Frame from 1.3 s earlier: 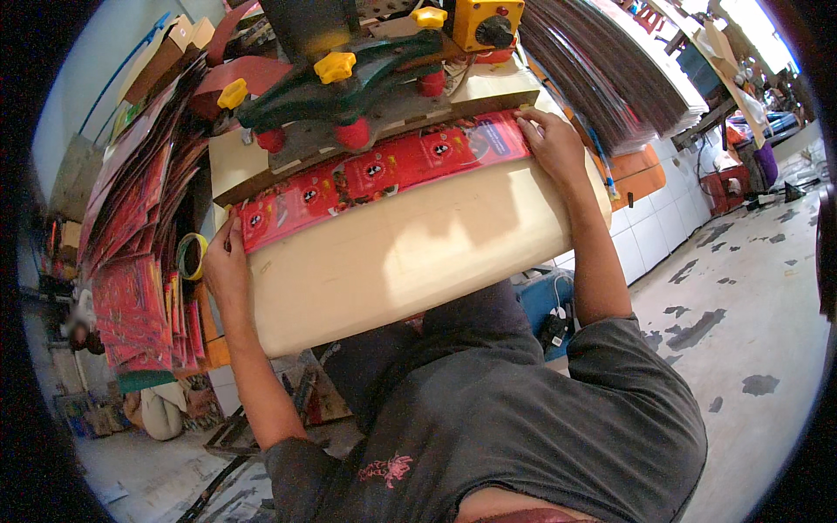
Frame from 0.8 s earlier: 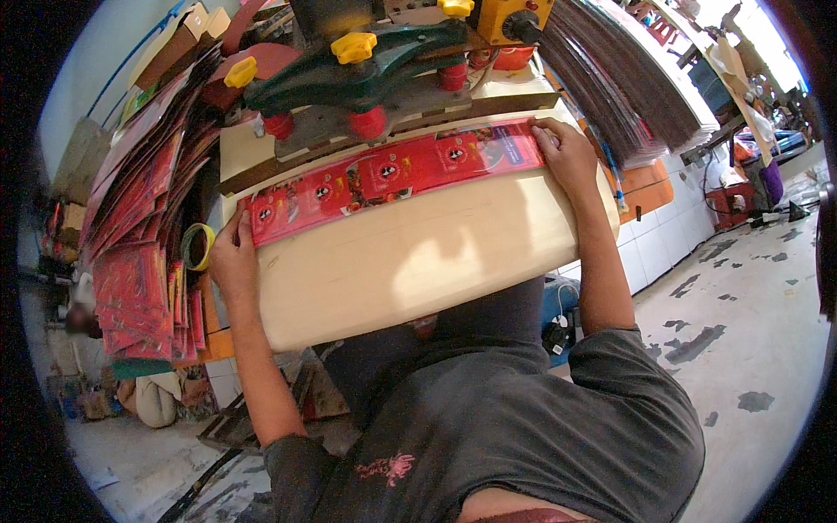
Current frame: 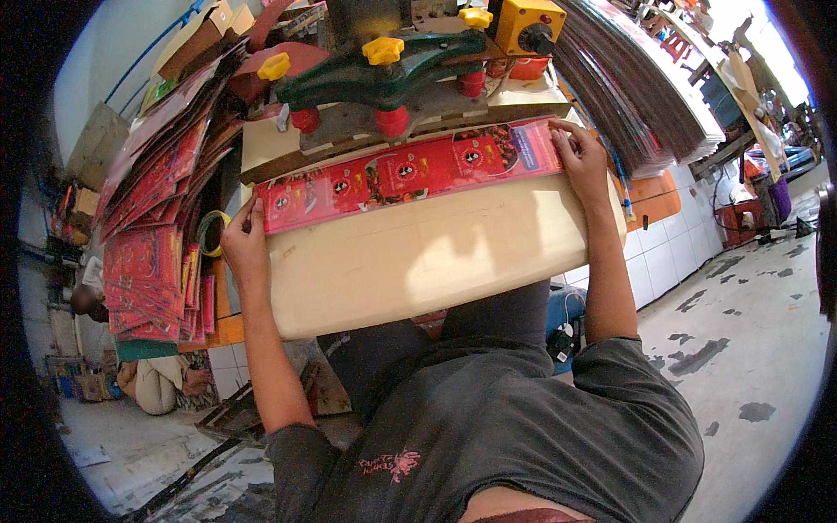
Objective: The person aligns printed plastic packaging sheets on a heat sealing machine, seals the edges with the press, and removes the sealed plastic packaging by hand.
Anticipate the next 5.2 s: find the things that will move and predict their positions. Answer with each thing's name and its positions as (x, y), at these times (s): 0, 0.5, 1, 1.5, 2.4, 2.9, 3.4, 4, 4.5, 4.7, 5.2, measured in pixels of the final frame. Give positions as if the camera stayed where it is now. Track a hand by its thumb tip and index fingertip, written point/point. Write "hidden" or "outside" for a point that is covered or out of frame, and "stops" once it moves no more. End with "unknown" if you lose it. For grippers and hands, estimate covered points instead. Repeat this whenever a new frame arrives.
long red printed plastic packaging sheet: (408, 171) (400, 180) (393, 240) (390, 287) (399, 280) (392, 274) (349, 271) (336, 283) (337, 277) (340, 271) (330, 351)
left hand: (259, 200)/(252, 198) (251, 211)/(239, 202) (256, 279)/(238, 257) (270, 309)/(236, 275) (272, 302)/(234, 267) (263, 317)/(216, 288) (172, 348)/(143, 334) (159, 370)/(130, 354) (165, 375)/(139, 356) (156, 381)/(134, 367) (149, 384)/(135, 369)
right hand: (555, 134)/(553, 124) (556, 140)/(556, 120) (573, 165)/(571, 142) (257, 255)/(241, 236) (245, 196)/(246, 181) (347, 233)/(354, 233) (657, 141)/(663, 137) (455, 222)/(449, 194) (497, 157)/(497, 163) (616, 134)/(616, 143) (696, 152)/(692, 158)

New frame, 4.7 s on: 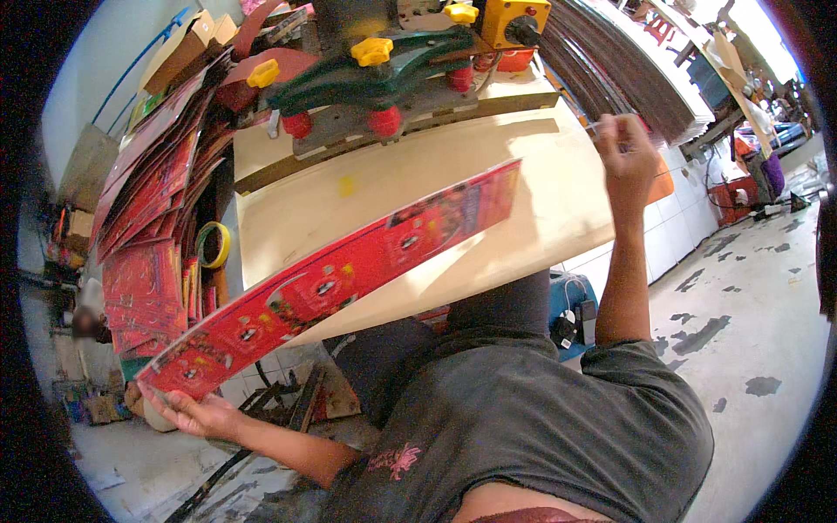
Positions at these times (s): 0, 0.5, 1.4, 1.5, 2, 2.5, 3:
long red printed plastic packaging sheet: (343, 272) (337, 352) (269, 328) (276, 308) (322, 278) (287, 304) (285, 297)
left hand: (166, 395)/(142, 382) (159, 399)/(143, 384) (166, 408)/(162, 396) (168, 403)/(166, 392) (173, 368)/(177, 350) (189, 308)/(187, 291) (189, 284)/(191, 271)
right hand: (608, 121)/(608, 130) (688, 135)/(684, 141) (528, 259)/(506, 235) (518, 252)/(492, 229) (516, 202)/(505, 200) (498, 329)/(478, 320) (488, 345)/(476, 340)

